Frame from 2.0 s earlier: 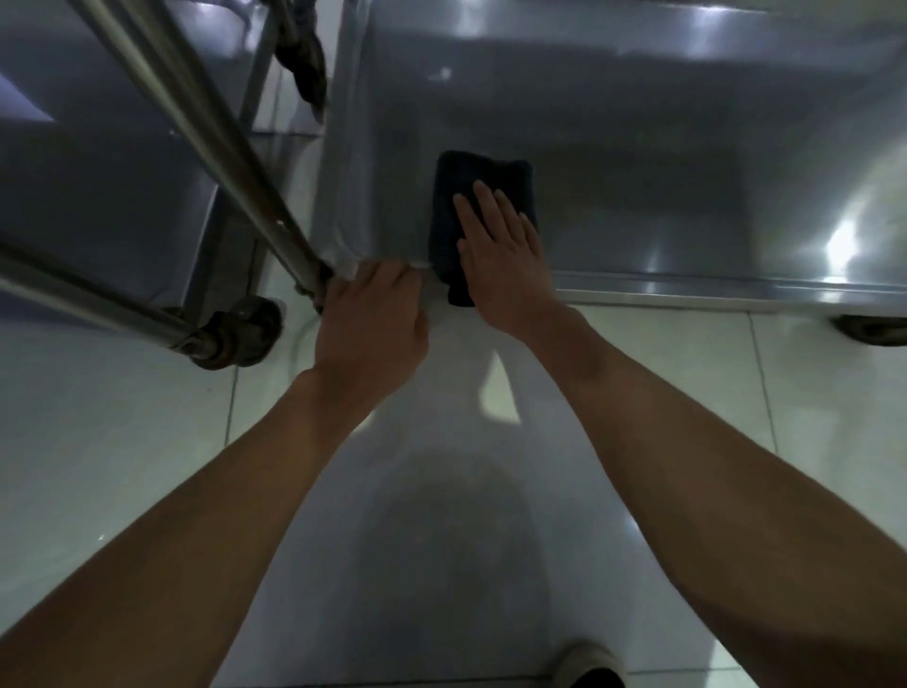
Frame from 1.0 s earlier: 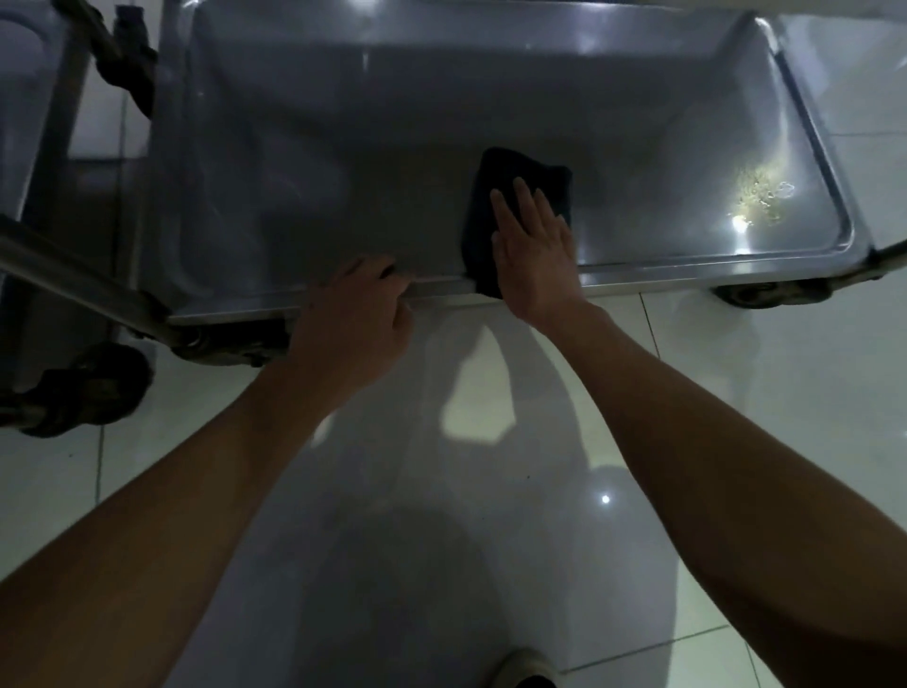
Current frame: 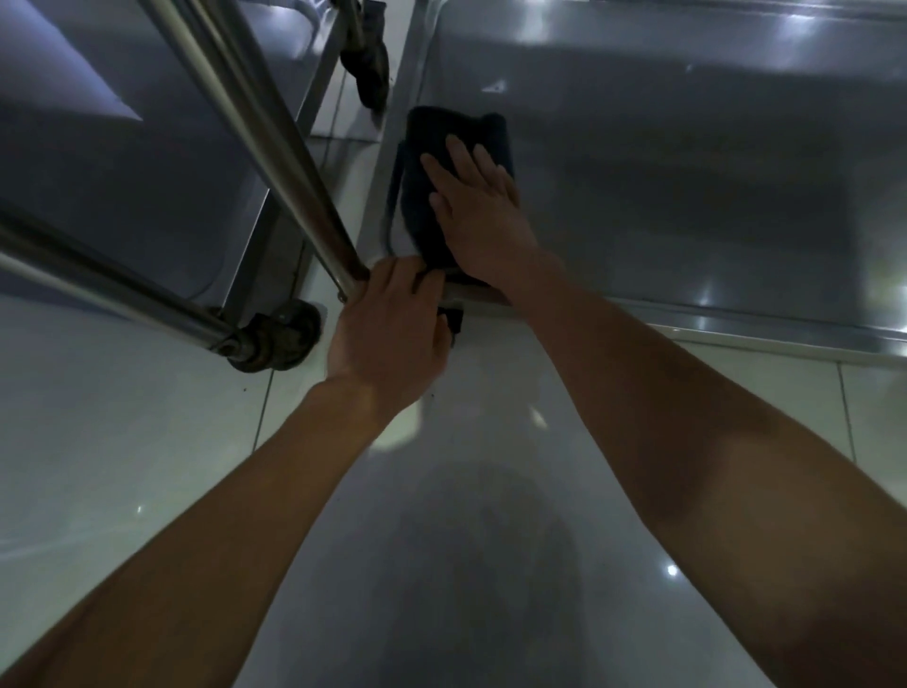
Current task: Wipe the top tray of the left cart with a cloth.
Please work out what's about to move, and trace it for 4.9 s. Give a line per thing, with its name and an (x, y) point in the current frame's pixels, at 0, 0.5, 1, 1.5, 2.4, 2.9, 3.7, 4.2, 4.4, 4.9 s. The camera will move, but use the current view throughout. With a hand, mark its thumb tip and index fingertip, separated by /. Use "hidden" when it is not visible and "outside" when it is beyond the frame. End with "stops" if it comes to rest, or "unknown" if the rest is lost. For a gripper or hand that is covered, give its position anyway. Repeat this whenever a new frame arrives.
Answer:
dark gray cloth: (456, 184) (721, 212) (775, 216) (589, 159) (560, 161) (751, 250) (771, 281) (759, 279) (767, 278) outside
left hand: (436, 315)/(430, 280) (615, 275)/(599, 258) (617, 283)/(610, 256) (471, 263)/(456, 245) (493, 282)/(492, 257) (664, 338)/(657, 309) (657, 350)/(648, 323) (646, 345)/(641, 311) (717, 348)/(692, 320) outside
right hand: (438, 194)/(429, 154) (703, 210)/(707, 175) (756, 211)/(765, 170) (568, 159)/(563, 122) (539, 162)/(537, 128) (731, 254)/(737, 217) (773, 327)/(781, 269) (721, 276)/(728, 237) (728, 280)/(749, 222) outside

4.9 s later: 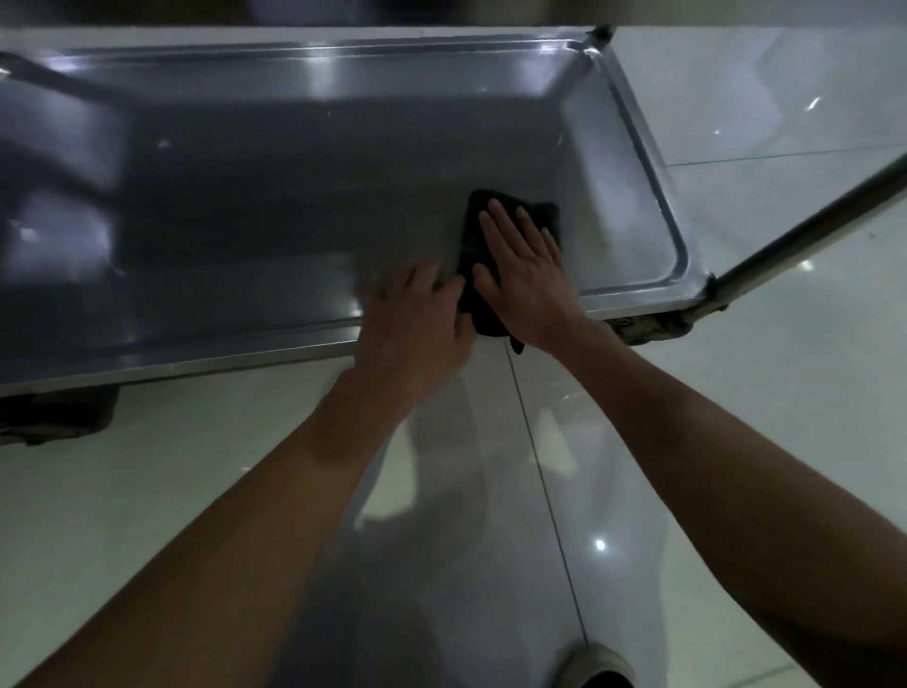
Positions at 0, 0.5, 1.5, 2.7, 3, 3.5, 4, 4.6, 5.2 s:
dark gray cloth: (509, 261) (654, 253) (284, 237) (628, 183) (564, 168) (371, 184) (337, 260) (486, 277) (657, 262)
left hand: (463, 318)/(453, 291) (531, 319)/(519, 300) (245, 312)/(238, 311) (540, 262)/(528, 249) (519, 263)/(512, 248) (330, 308)/(303, 288) (324, 353)/(267, 307) (393, 345)/(396, 299) (552, 324)/(541, 300)
right hand: (479, 266)/(489, 213) (629, 250)/(637, 205) (244, 240)/(243, 191) (607, 167)/(618, 130) (538, 158)/(541, 123) (334, 177)/(333, 138) (302, 265)/(292, 221) (456, 273)/(459, 231) (641, 250)/(640, 222)

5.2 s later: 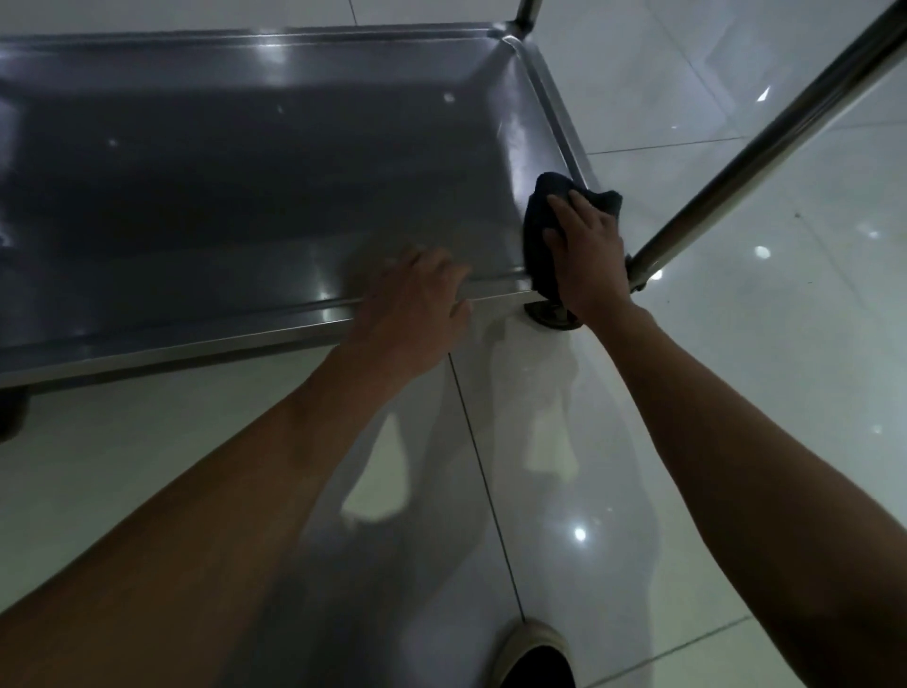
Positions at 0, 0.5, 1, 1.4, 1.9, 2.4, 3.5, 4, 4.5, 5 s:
dark gray cloth: (571, 241) (500, 268) hidden hidden hidden hidden hidden hidden hidden hidden
left hand: (464, 305)/(454, 281) (376, 329)/(376, 312) unknown
right hand: (554, 229)/(554, 202) (507, 267)/(489, 252) unknown

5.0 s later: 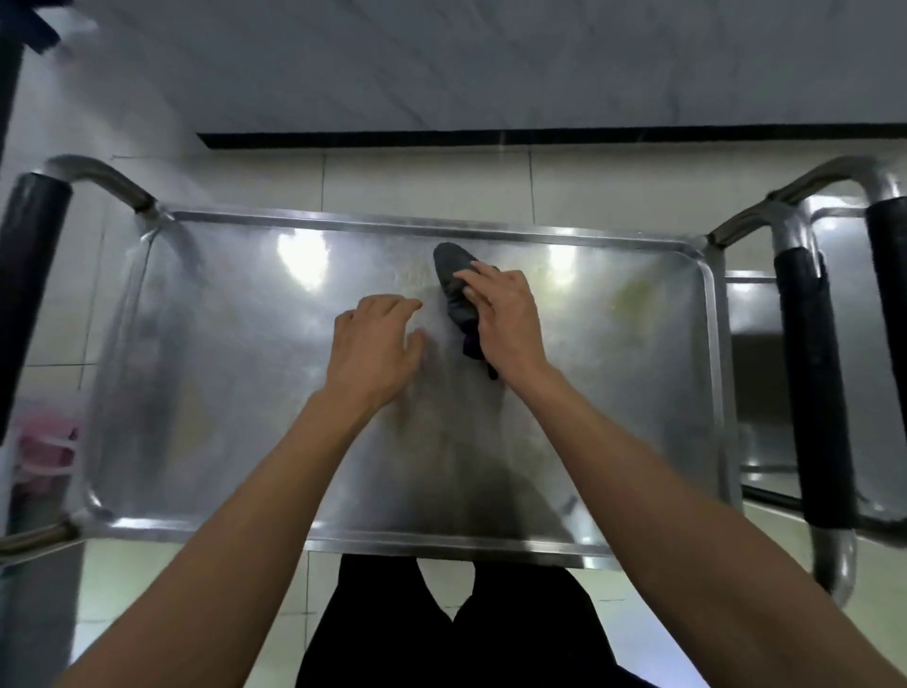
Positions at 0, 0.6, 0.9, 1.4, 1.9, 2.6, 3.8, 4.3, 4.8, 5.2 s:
dark gray cloth: (465, 301) (422, 271) (423, 273) (485, 279) (617, 288) (675, 338) (426, 324) (548, 352) (678, 364) (678, 427)
left hand: (420, 327)/(414, 299) (376, 283)/(375, 270) (377, 280)/(379, 268) (429, 279)/(432, 258) (545, 290)/(546, 263) (561, 313)/(559, 292) (369, 338)/(375, 321) (476, 367)/(479, 343) (557, 390)/(547, 375) (559, 398)/(550, 373)
right hand: (480, 295)/(463, 276) (409, 268)/(410, 251) (399, 276)/(408, 243) (468, 280)/(473, 250) (602, 286)/(609, 257) (659, 335)/(665, 305) (404, 329)/(409, 295) (527, 352)/(532, 318) (659, 361)/(668, 327) (658, 424)/(668, 388)

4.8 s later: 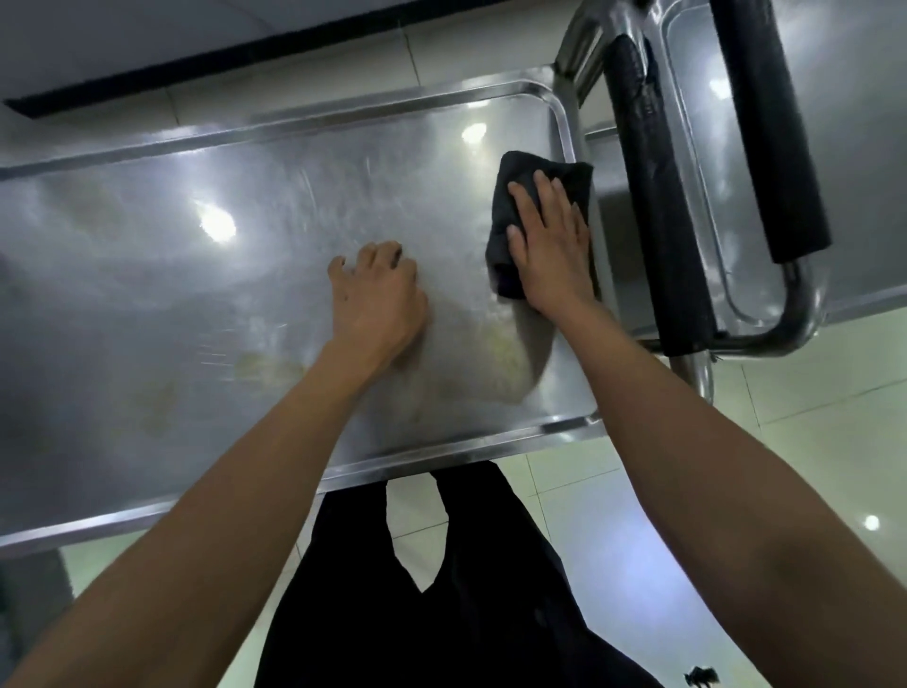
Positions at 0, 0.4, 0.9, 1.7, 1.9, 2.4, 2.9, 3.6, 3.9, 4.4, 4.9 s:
dark gray cloth: (539, 224) (549, 293) (427, 306) (262, 361) (291, 369) (493, 347) (565, 356) (434, 419) (343, 429) (269, 443) (240, 342)
left hand: (410, 287)/(403, 274) (413, 295)/(404, 271) (306, 331)/(307, 305) (190, 383)/(196, 357) (222, 388)/(227, 357) (381, 385)/(396, 353) (430, 400)/(434, 379) (331, 456)/(338, 424) (249, 482)/(257, 448) (143, 501)/(157, 475) (137, 385)/(151, 351)
right hand: (517, 226)/(522, 185) (527, 296)/(533, 254) (404, 313)/(407, 269) (238, 375)/(234, 330) (269, 384)/(262, 341) (472, 352)/(473, 308) (542, 360)/(546, 314) (411, 433)/(416, 383) (314, 446)/(318, 395) (240, 463)/(237, 410) (227, 345)/(217, 301)

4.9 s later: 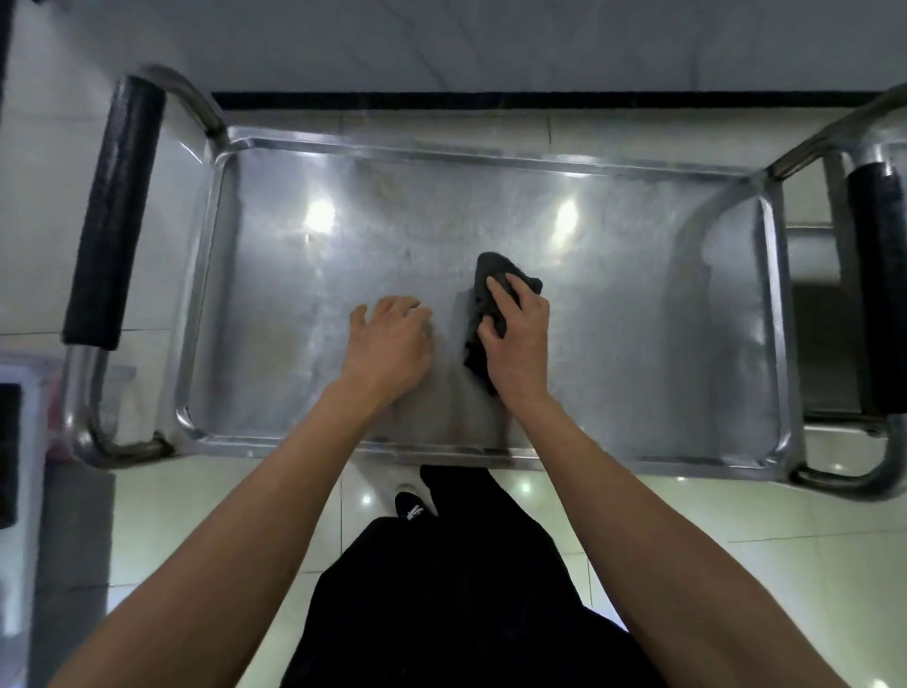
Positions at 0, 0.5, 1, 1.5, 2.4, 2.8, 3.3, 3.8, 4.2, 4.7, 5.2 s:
dark gray cloth: (500, 319) (483, 210) (477, 205) (368, 197) (289, 221) (390, 244) (480, 296) (427, 289) (324, 270) (252, 268) (352, 303)
left hand: (421, 333)/(425, 310) (407, 240)/(411, 219) (366, 228)/(370, 209) (282, 233)/(281, 217) (244, 268)/(227, 243) (308, 278)/(309, 255) (404, 316)/(406, 292) (336, 334)/(332, 306) (248, 325)/(242, 303) (213, 325)/(194, 294) (284, 328)/(285, 308)
right hand: (489, 320)/(494, 283) (472, 206)/(476, 172) (458, 206)/(463, 172) (345, 202)/(346, 164) (265, 231)/(261, 193) (368, 248)/(372, 211) (456, 301)/(464, 260) (402, 296)/(407, 254) (294, 281)/(295, 239) (231, 285)/(218, 252) (329, 311)/(328, 273)

